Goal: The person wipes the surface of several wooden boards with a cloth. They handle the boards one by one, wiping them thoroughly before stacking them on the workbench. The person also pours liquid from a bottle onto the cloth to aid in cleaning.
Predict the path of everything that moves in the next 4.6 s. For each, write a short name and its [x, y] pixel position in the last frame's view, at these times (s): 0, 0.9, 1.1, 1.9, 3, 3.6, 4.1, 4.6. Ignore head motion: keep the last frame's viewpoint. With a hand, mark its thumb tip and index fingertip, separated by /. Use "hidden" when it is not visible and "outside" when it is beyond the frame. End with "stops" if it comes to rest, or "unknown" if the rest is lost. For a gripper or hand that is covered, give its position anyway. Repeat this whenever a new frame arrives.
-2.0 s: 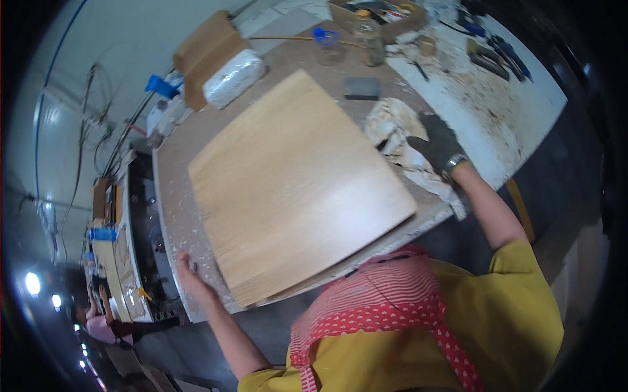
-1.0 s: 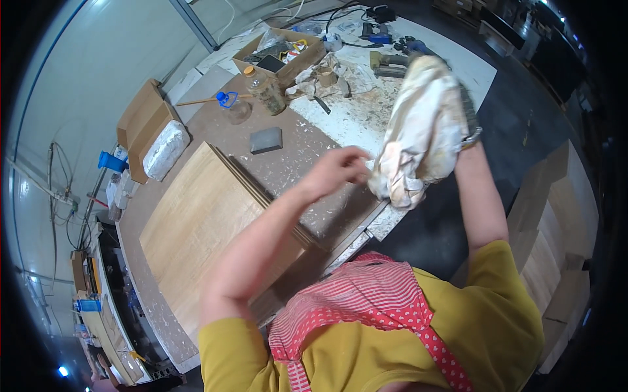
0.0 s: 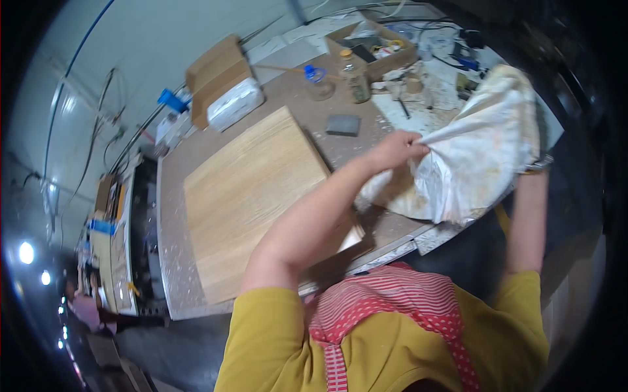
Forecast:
stained white cloth: [469, 157] [403, 169] [387, 152] [401, 174] [416, 171] [416, 179] [418, 173] [424, 170]
plastic bottle with orange cap: [354, 77] [354, 77] [354, 77] [350, 81] [373, 151] [381, 145] [370, 149] [378, 148]
left hand: [424, 154]/[421, 151] [381, 131]/[384, 134] [368, 115]/[374, 118] [356, 93]/[327, 84] [361, 155]/[381, 141] [371, 156]/[390, 140] [362, 158]/[379, 142] [361, 156]/[381, 142]
right hand: [500, 113]/[501, 94] [427, 158]/[411, 147] [429, 170]/[417, 157] [429, 167]/[408, 162] [418, 176]/[418, 153] [435, 168]/[419, 155] [449, 168]/[427, 156] [440, 164]/[426, 149]

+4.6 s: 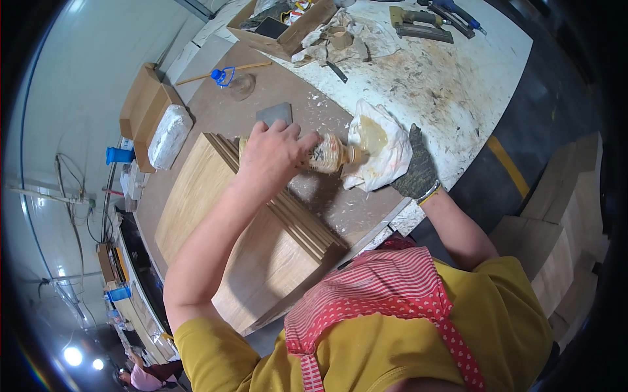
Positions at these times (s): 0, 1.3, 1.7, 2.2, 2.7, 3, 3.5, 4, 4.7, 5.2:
stained white cloth: [378, 149] [267, 164] [201, 176] [240, 221] [264, 251] [227, 223] [276, 265] [261, 233] [338, 216] [249, 208]
plastic bottle with orange cap: [306, 153] [331, 67] stops
light wooden board: [228, 233] [237, 238] [245, 239] [236, 236] [229, 233] [235, 232] [233, 230] hidden hidden [240, 232]
left hand: [296, 160]/[313, 136] [173, 262]/[161, 250] [205, 284]/[192, 268] [204, 286]/[189, 270] [228, 231]/[210, 212] stops
right hand: [393, 143]/[375, 118] [322, 202]/[300, 168] [216, 207]/[204, 180] [263, 251]/[252, 215] [291, 268]/[269, 235] [256, 240]/[239, 214] [308, 281]/[280, 265] [295, 239]/[271, 233] [344, 226]/[309, 223] [269, 245]/[264, 229]

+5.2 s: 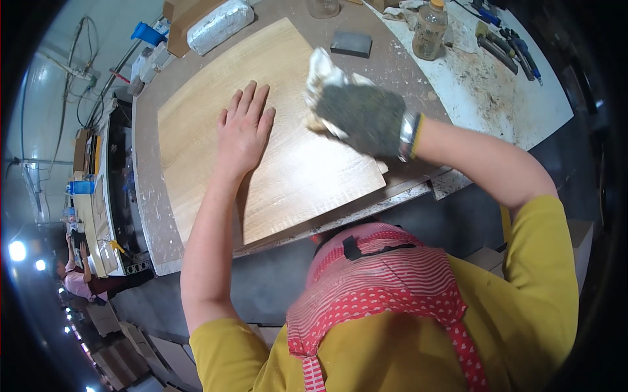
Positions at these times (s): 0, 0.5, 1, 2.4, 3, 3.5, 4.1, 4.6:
stained white cloth: [329, 88] [376, 149] [372, 116] [177, 87] [198, 209] [175, 181] [177, 180] [183, 197]
light wooden board: [267, 132] [262, 130] [266, 132] [271, 142] [285, 126] stops
left hand: [270, 112]/[263, 88] [270, 108]/[263, 85] [271, 109]/[262, 85] [180, 165]/[163, 156] [186, 120]/[181, 105] unknown
right hand: [331, 137]/[327, 120] [387, 184]/[366, 171] [393, 156]/[377, 138] [174, 125]/[166, 118] [212, 232]/[201, 227] [177, 213]/[177, 204] [186, 218]/[180, 207] [194, 231]/[187, 220]

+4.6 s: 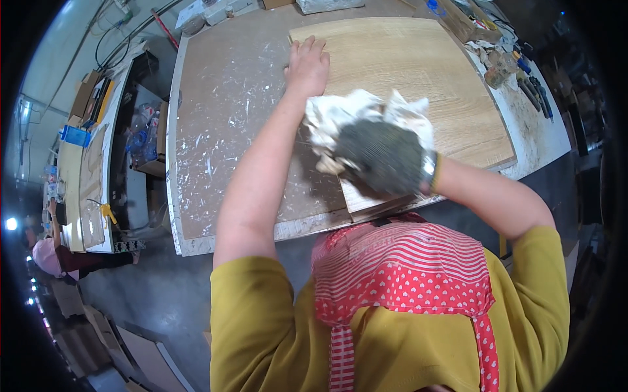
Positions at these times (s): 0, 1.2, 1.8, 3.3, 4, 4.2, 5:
stained white cloth: [358, 122] [369, 122] [356, 103] [504, 124] [521, 133] [524, 123] [522, 130]
plastic bottle with orange cap: [501, 70] [501, 70] [501, 70] [501, 70] [513, 101] [507, 102] [500, 91]
light wooden board: [402, 106] [394, 103] [397, 105] [373, 93] stops
left hand: [324, 55]/[321, 42] [321, 56]/[317, 41] [322, 53]/[318, 39] [519, 94]/[512, 96] [505, 105]/[516, 92] [499, 108]/[513, 98] [495, 96]/[507, 85]
right hand: [356, 171]/[349, 155] [372, 172]/[364, 153] [336, 144]/[329, 128] [517, 134]/[507, 125] [528, 141]/[520, 135] [532, 133]/[523, 124] [533, 140]/[525, 130]

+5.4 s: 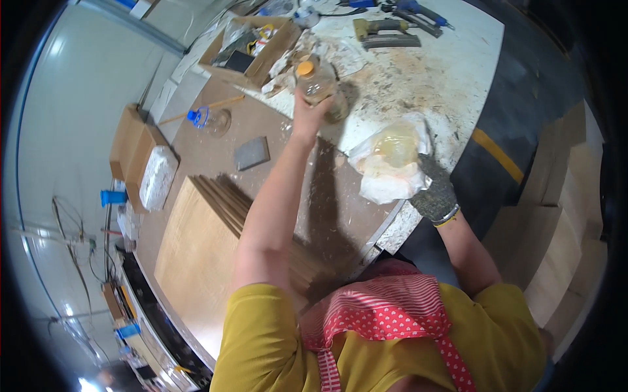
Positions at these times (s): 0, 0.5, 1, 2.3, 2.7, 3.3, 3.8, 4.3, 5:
stained white cloth: [392, 160] [326, 181] [189, 331] [195, 338] [215, 347] [206, 345] [239, 344] [293, 312] [242, 332]
plastic bottle with orange cap: [320, 90] [313, 101] stops
light wooden board: [218, 265] [218, 265] [233, 265] [236, 253] [234, 253] [239, 257] [240, 261] [236, 266] [244, 264]
left hand: [333, 98]/[313, 82] [270, 204]/[290, 204] [181, 289]/[172, 275] [184, 280]/[176, 265] [184, 281]/[176, 265] [184, 283]/[176, 268] [181, 281]/[174, 265] [196, 276]/[185, 258] [182, 265]/[171, 250]
right hand: [417, 170]/[411, 149] [370, 138]/[341, 145] [203, 341]/[190, 329] [210, 349]/[206, 348] [228, 360]/[221, 351] [219, 358]/[215, 354] [237, 348]/[229, 330] [257, 317]/[256, 306] [252, 338]/[239, 334]

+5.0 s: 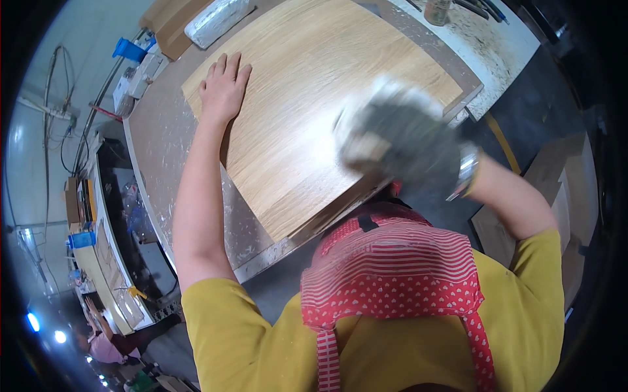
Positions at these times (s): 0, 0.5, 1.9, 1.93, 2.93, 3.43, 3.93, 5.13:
stained white cloth: [378, 120] [313, 120] [454, 19] [460, 29] outside outside [227, 60] [367, 116]
light wooden board: [314, 108] [315, 94] outside outside [321, 99] [313, 98] [309, 97] [319, 103]
right hand: [382, 139]/[372, 121] [294, 169]/[282, 156] outside [465, 7]/[455, 2] [306, 16]/[300, 13] [272, 20]/[276, 17] [217, 82]/[213, 78] [356, 157]/[346, 132]

